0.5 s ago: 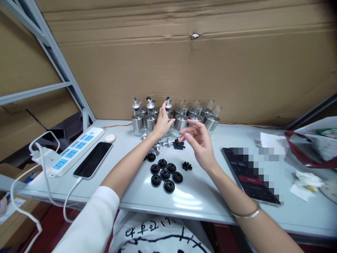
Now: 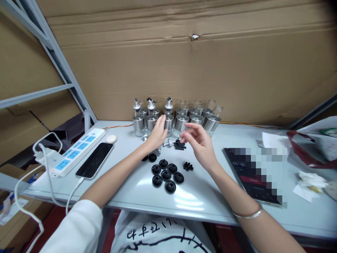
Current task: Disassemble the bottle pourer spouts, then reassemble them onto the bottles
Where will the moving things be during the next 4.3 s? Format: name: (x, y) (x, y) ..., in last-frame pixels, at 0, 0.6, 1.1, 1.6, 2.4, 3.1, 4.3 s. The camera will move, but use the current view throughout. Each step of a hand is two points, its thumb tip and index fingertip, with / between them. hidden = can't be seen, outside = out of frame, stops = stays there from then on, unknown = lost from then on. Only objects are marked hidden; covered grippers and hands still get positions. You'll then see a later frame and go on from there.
silver pourer spout: hidden hidden (160, 146) (157, 146) (172, 143) (172, 149) (173, 153)
left hand: (166, 129)/(167, 116) (158, 153)/(162, 140) (160, 152)/(164, 143) (157, 141)/(154, 134) (169, 154)/(171, 146) (173, 161)/(176, 155) (173, 161)/(175, 155)
right hand: (184, 133)/(184, 126) (173, 145)/(169, 145) (169, 149)/(164, 149) (173, 144)/(169, 141) (175, 144)/(175, 141) (174, 150)/(176, 153) (186, 159)/(185, 159)

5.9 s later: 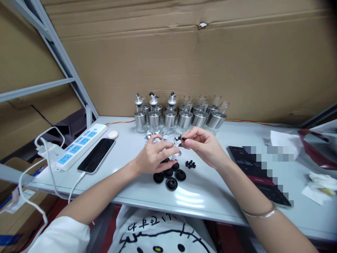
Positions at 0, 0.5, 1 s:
right hand: (185, 142)/(187, 140) (183, 144)/(183, 139) (182, 140)/(174, 142)

